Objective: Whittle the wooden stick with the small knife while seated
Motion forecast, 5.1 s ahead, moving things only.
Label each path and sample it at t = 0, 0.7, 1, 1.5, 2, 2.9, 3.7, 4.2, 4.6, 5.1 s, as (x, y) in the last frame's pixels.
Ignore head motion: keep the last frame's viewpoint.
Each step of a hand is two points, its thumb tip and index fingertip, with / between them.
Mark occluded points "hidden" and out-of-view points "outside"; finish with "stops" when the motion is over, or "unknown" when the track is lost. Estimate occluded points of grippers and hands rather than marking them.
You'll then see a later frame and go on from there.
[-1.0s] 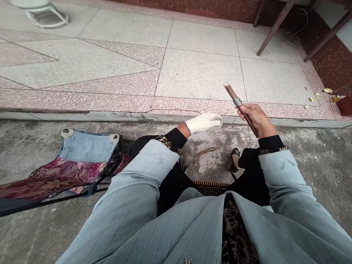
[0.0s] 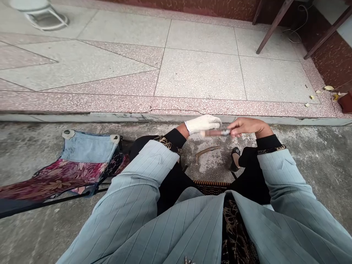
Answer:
wooden stick wrapped with wire: (230, 132) (235, 106) (234, 138) (237, 107) (241, 103) (257, 101) (258, 101) (275, 99) (255, 96) (229, 106)
left hand: (221, 126)/(220, 129) (226, 125)/(224, 130) (224, 134)/(221, 137) (220, 114)/(226, 121) (216, 118)/(224, 114) (200, 98)/(201, 109) (185, 92)/(188, 92) (183, 106)/(181, 106) (190, 118)/(193, 118) (216, 113)/(219, 114)
right hand: (232, 133)/(231, 135) (233, 109)/(233, 109) (235, 140)/(238, 141) (239, 109)/(232, 112) (243, 101)/(236, 102) (257, 93)/(255, 96) (262, 92)/(259, 95) (281, 92)/(276, 94) (255, 93)/(252, 94) (225, 102)/(224, 106)

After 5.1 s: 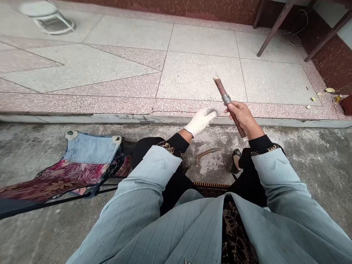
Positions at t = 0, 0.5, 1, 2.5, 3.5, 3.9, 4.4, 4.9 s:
wooden stick wrapped with wire: (230, 107) (232, 115) (236, 110) (241, 102) (271, 95) (291, 95) (232, 106) (231, 111)
left hand: (217, 114)/(220, 115) (219, 129)/(220, 132) (217, 128)/(218, 131) (220, 130)/(223, 130) (213, 123)/(216, 121) (200, 124)/(202, 120) (212, 123)/(216, 108) (217, 119)/(218, 122)
right hand: (226, 104)/(225, 108) (227, 120)/(234, 119) (234, 111)/(233, 115) (244, 97)/(237, 100) (275, 90)/(267, 91) (298, 91)/(287, 91) (232, 103)/(228, 106) (230, 107)/(228, 113)

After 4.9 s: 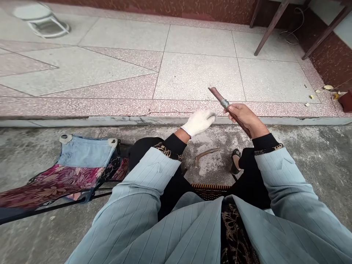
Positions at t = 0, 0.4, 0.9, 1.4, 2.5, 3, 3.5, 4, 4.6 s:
wooden stick wrapped with wire: (229, 110) (234, 139) (241, 100) (240, 122) (249, 95) (247, 98) (248, 97) (245, 106) (242, 106)
left hand: (215, 119)/(216, 122) (216, 124)/(217, 126) (226, 124)/(224, 128) (218, 120)/(217, 124) (222, 123)/(226, 122) (223, 123)/(224, 125) (218, 120)/(218, 119) (214, 120)/(216, 119) (222, 126)/(224, 131)
right hand: (227, 105)/(226, 112) (238, 139)/(236, 140) (238, 101)/(237, 104) (239, 124)/(234, 126) (247, 89)/(241, 93) (246, 90)/(241, 96) (248, 90)/(244, 97) (247, 94)/(244, 101) (240, 96)/(239, 103)

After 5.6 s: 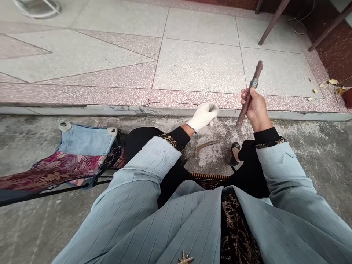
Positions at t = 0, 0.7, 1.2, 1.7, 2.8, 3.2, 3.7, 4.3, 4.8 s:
wooden stick wrapped with wire: (250, 95) (249, 94) (246, 96) (245, 95) (236, 101) (231, 108) (231, 131) (235, 100) (236, 98)
left hand: (218, 113)/(219, 113) (219, 111)/(221, 113) (212, 110)/(214, 111) (207, 105)/(210, 108) (214, 114)/(216, 118) (215, 116)/(216, 119) (219, 124)/(219, 124) (219, 114)/(220, 118) (214, 123)/(225, 122)
right hand: (250, 84)/(247, 91) (252, 83)/(247, 91) (248, 85)/(245, 93) (243, 86)/(243, 93) (236, 102)/(234, 105) (228, 110)/(230, 112) (231, 135)/(235, 136) (233, 100)/(231, 102) (236, 93)/(229, 97)

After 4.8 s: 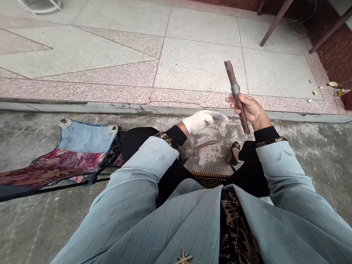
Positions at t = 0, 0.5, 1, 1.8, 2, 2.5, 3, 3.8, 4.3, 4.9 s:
wooden stick wrapped with wire: (238, 98) (242, 95) (243, 92) (241, 92) (244, 97) (233, 131) (226, 103) (231, 102) (232, 103) (226, 103)
left hand: (215, 122)/(227, 121) (222, 118)/(222, 123) (219, 109)/(223, 112) (211, 112)/(207, 114) (215, 117)/(209, 119) (212, 113)/(207, 116) (220, 117)/(222, 121) (218, 115)/(220, 112) (216, 114)/(218, 111) (216, 116)/(216, 122)
right hand: (238, 93)/(231, 97) (241, 89)/(234, 93) (243, 87)/(236, 87) (240, 88)/(236, 90) (242, 89)/(239, 94) (234, 134)/(237, 135) (225, 102)/(223, 105) (230, 96)/(226, 100) (230, 96)/(226, 100) (227, 103)/(222, 104)

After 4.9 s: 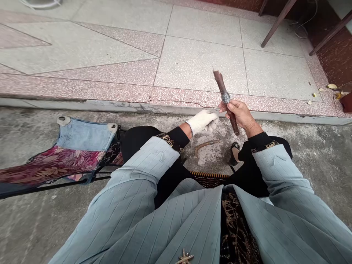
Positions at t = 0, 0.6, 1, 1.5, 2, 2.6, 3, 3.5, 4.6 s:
wooden stick wrapped with wire: (227, 103) (235, 102) (233, 102) (232, 101) (232, 105) (234, 100) (226, 106) (227, 110) (233, 101)
left hand: (217, 116)/(217, 122) (220, 112)/(224, 114) (222, 112)/(223, 114) (221, 114)/(221, 116) (209, 110)/(208, 108) (214, 117)/(220, 112) (220, 112)/(222, 114) (221, 118)/(222, 121) (217, 111)/(219, 114)
right hand: (228, 103)/(223, 105) (235, 96)/(230, 98) (232, 96)/(229, 99) (232, 97)/(228, 98) (230, 99)/(228, 101) (233, 99)/(229, 100) (228, 106)/(222, 109) (231, 113)/(222, 115) (233, 97)/(229, 101)

